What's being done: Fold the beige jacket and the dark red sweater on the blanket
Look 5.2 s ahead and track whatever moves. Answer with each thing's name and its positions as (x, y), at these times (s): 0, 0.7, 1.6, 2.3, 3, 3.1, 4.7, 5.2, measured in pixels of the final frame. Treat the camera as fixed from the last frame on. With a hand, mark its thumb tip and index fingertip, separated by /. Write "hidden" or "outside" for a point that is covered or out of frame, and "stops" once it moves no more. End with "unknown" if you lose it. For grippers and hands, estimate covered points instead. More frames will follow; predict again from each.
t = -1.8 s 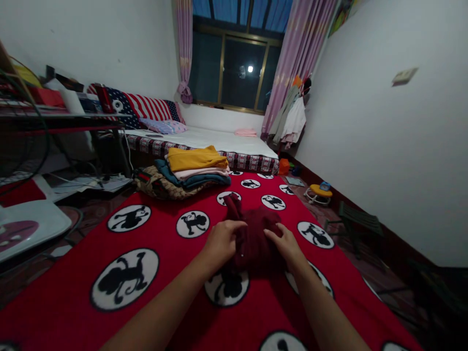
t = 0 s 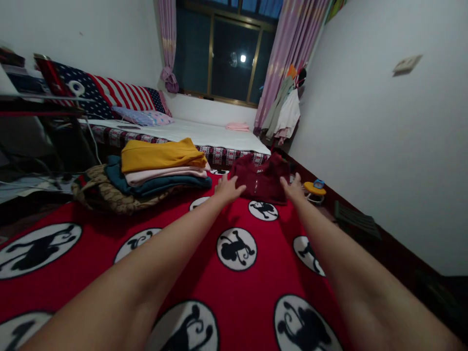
mustard yellow garment: (162, 154) (162, 154) (162, 154) (162, 154) (162, 154) (168, 153) (231, 282) (190, 260)
left hand: (244, 186)/(236, 177) (239, 217)/(235, 206) (240, 217)/(235, 206) (240, 217)/(234, 206) (176, 169)/(177, 166) (161, 154)/(156, 149) (203, 281)/(199, 263) unknown

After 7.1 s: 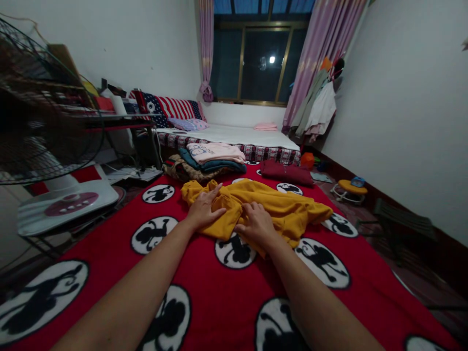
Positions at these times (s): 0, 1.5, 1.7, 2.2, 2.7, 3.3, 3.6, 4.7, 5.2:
mustard yellow garment: (252, 209) (263, 256) (260, 255) (256, 260) (243, 243) (236, 242) (239, 243) (253, 238) (251, 239)
left hand: (225, 209)/(223, 185) (257, 212)/(261, 210) (289, 284)/(294, 284) (216, 215)/(217, 217) (189, 218)/(190, 205) (180, 209)/(180, 206) (203, 214)/(205, 205) (231, 201)/(228, 203) (236, 200)/(235, 192)
right hand: (235, 225)/(240, 210) (290, 212)/(295, 193) (286, 220)/(271, 210) (287, 196)/(287, 199) (303, 226)/(304, 220) (301, 241)/(304, 242) (300, 249)/(298, 234) (324, 203)/(324, 198) (282, 200)/(286, 197)

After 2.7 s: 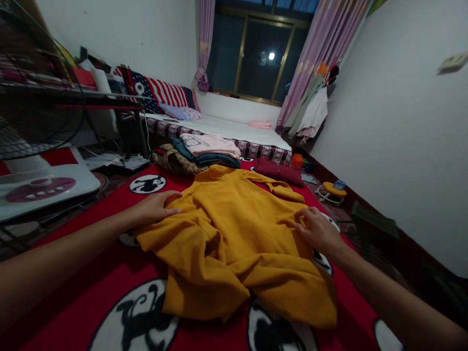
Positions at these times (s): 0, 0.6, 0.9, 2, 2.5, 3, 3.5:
mustard yellow garment: (235, 239) (229, 238) (232, 239) (245, 234) (242, 235) (242, 229) (234, 233)
left hand: (182, 212)/(182, 198) (172, 203)/(172, 199) (196, 209)/(198, 199) (226, 196)/(222, 198) (230, 196)/(229, 188) (235, 183)/(230, 175) (237, 178)/(233, 170)
right hand: (294, 224)/(295, 219) (291, 238)/(294, 239) (292, 246)/(289, 232) (313, 203)/(313, 199) (274, 198)/(277, 196) (280, 172)/(283, 171) (275, 188)/(274, 184)

